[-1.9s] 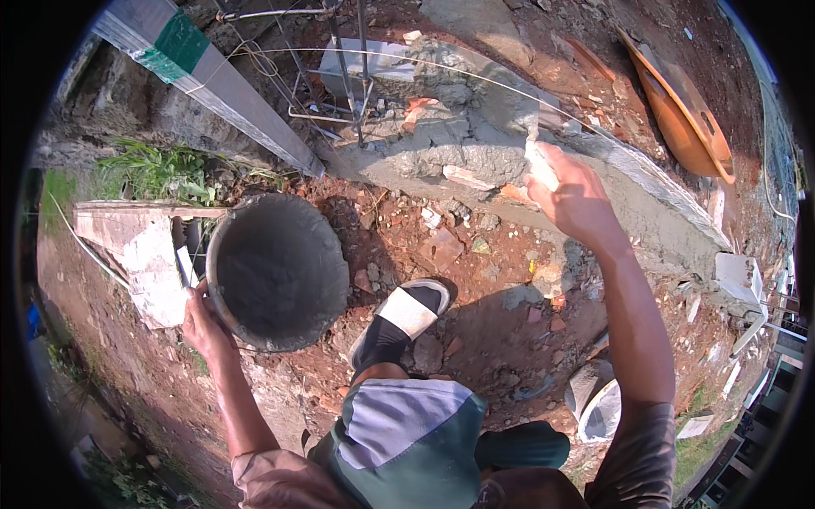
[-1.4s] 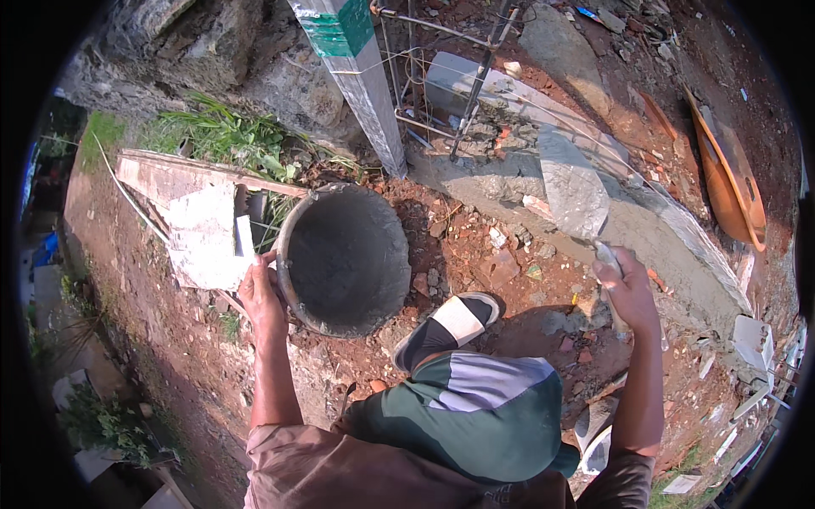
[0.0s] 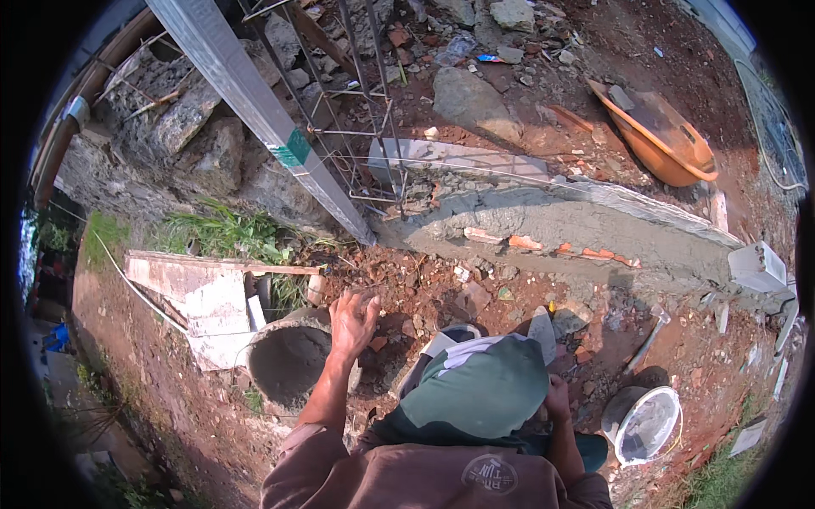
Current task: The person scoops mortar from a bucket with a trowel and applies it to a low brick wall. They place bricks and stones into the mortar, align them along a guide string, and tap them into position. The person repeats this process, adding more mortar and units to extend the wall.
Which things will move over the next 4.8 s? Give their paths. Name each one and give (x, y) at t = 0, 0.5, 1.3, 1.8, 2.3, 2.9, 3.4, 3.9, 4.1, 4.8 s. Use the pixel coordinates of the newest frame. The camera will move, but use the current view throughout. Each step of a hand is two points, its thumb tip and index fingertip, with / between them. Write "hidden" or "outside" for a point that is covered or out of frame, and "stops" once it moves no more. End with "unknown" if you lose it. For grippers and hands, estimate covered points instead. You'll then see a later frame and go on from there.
brownish brick chunk: hidden hidden (645, 130) (645, 130) (645, 130) (653, 149) (642, 220) (600, 332) (537, 302) (428, 206)
left hand: (377, 301)/(371, 294) (437, 286)/(432, 280) (527, 87)/(512, 73) (506, 117)/(493, 99) (505, 108)/(492, 91) (515, 115)/(505, 97) (506, 99)/(492, 86) unknown
right hand: (540, 377)/(539, 385) (533, 378)/(533, 386) (632, 341)/(629, 342) (647, 140)/(657, 143) (686, 135)/(691, 144) (652, 165)/(656, 157) unknown

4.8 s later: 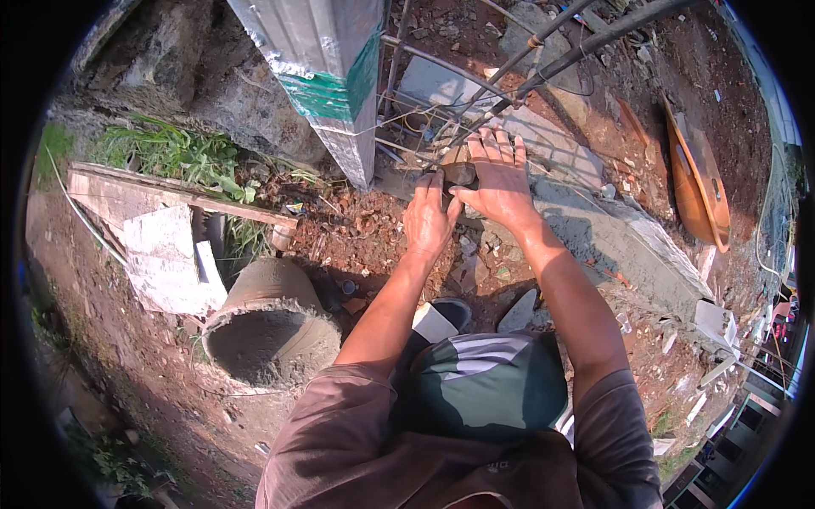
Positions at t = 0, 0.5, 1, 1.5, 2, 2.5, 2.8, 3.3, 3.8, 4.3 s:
steel trowel with wooden handle: (518, 314) (518, 314) (518, 314) (509, 318) (476, 233) (513, 286) (513, 302) (395, 294) (338, 305) (406, 314)
dark mortar bucket: (271, 326) (271, 326) (271, 326) (271, 326) (271, 326) (271, 326) (271, 326) (303, 317) (332, 308) (286, 299)
brownish brick chunk: (458, 165) (450, 172) (453, 171) (453, 171) (446, 165) (404, 235) (431, 285) stops
left hand: (455, 199)/(440, 171) (446, 199)/(433, 175) (308, 308)/(294, 289) (392, 233)/(379, 220) (441, 173)/(412, 161) (410, 245)/(393, 240) (325, 330)/(275, 319) (220, 353)/(249, 360) (252, 322)/(277, 325) (202, 343)/(211, 325)
right hand: (457, 189)/(471, 136) (450, 184)/(455, 146) (532, 325)/(546, 317) (490, 352)/(499, 352) (487, 273)/(496, 270) (511, 322)/(516, 323) (512, 338)/(515, 340) (453, 321)/(454, 303) (363, 323)/(364, 318) (451, 360)/(445, 336)

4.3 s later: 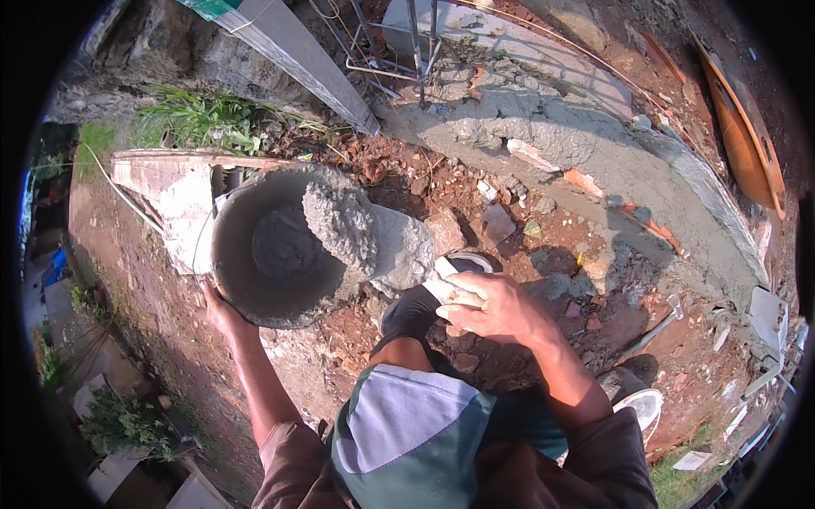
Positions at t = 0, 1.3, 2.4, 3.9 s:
steel trowel with wooden handle: (397, 252) (559, 289) (540, 302) (508, 189)
dark mortar bucket: (290, 244) (270, 264) stops
brownish brick chunk: (444, 232) (453, 236) (454, 76) (453, 75)
left hand: (202, 282)/(218, 269) (470, 249)/(439, 210) (454, 107)/(430, 80) (448, 104)/(428, 84)
right hand: (446, 310)/(445, 283) (549, 331)/(543, 338) (533, 338)/(529, 351) (520, 251)/(535, 234)

